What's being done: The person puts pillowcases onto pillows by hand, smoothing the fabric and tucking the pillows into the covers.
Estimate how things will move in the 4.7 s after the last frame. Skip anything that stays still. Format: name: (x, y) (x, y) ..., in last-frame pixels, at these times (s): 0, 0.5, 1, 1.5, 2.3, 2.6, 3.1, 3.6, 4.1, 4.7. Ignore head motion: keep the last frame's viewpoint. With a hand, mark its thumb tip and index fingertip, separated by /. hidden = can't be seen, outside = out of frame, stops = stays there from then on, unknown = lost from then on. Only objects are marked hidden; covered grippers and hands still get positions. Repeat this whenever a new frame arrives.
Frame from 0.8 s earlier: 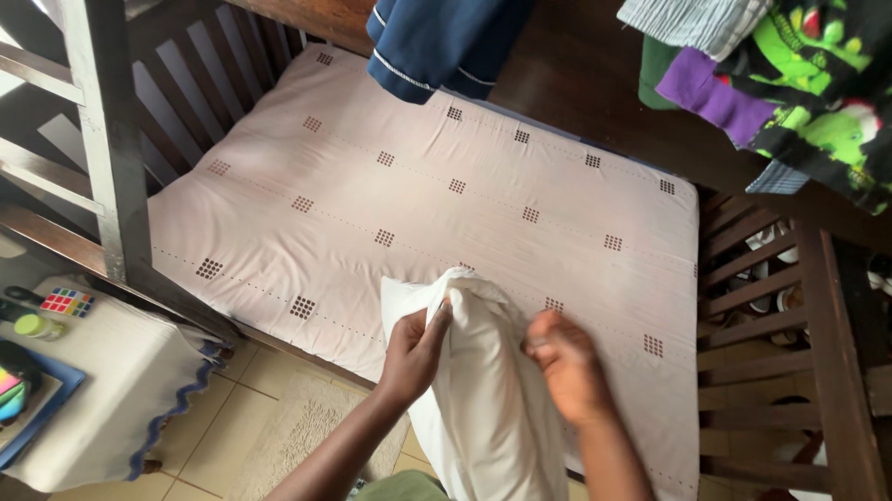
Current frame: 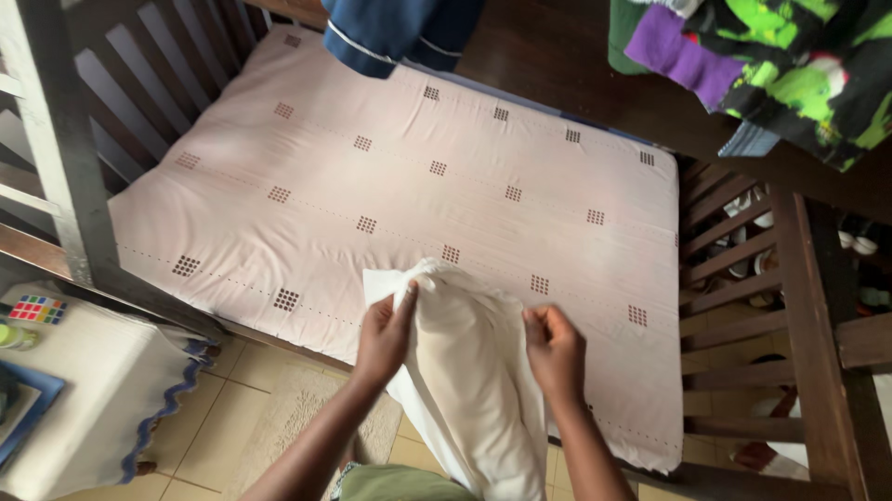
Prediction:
pillow in white pillowcase: (464, 376) (457, 371) (452, 372) (458, 360) (463, 360) (458, 341) (437, 324) (459, 300) (460, 286) (492, 316)
left hand: (412, 290)/(426, 319) (414, 292)/(434, 306) (412, 295)/(424, 325) (466, 344)/(418, 292) (456, 319)/(445, 304) (488, 321)/(478, 307) (418, 224)/(401, 220) (514, 433)/(536, 383) (501, 315)/(507, 315) (489, 322)/(486, 327)
right hand: (523, 316)/(521, 323) (494, 326)/(491, 328) (489, 319)/(483, 322) (479, 315)/(477, 321) (477, 305)/(468, 301) (414, 347)/(412, 328) (539, 363)/(538, 345) (534, 304)/(526, 300) (493, 363)/(494, 370) (491, 380)/(501, 378)

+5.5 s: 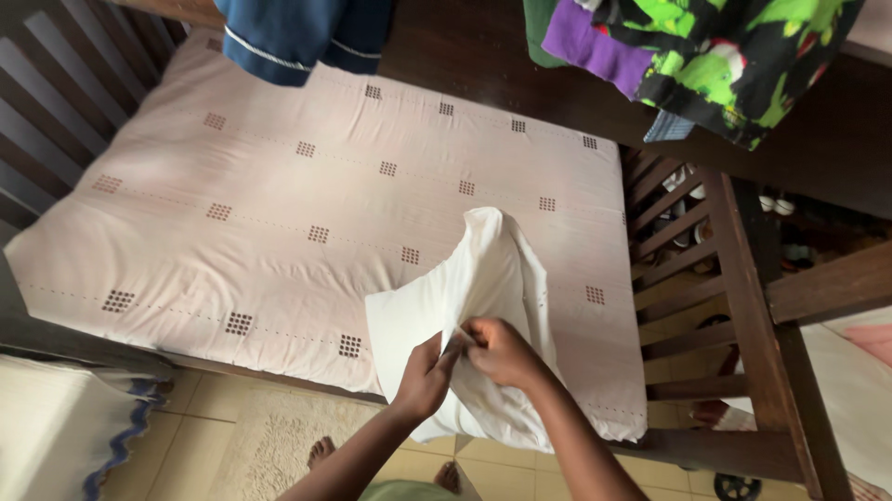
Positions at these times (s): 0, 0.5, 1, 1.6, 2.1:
pillow in white pillowcase: (467, 323) (471, 320) (446, 338) (460, 329) (450, 303)
left hand: (460, 337)/(470, 347) (424, 342)/(436, 337) (425, 355)/(434, 367) (447, 314)/(469, 316) (343, 330)/(357, 330)
right hand: (467, 342)/(460, 339) (463, 399)/(475, 397) (455, 335)/(473, 330) (477, 318)/(470, 327) (408, 337)/(411, 340)

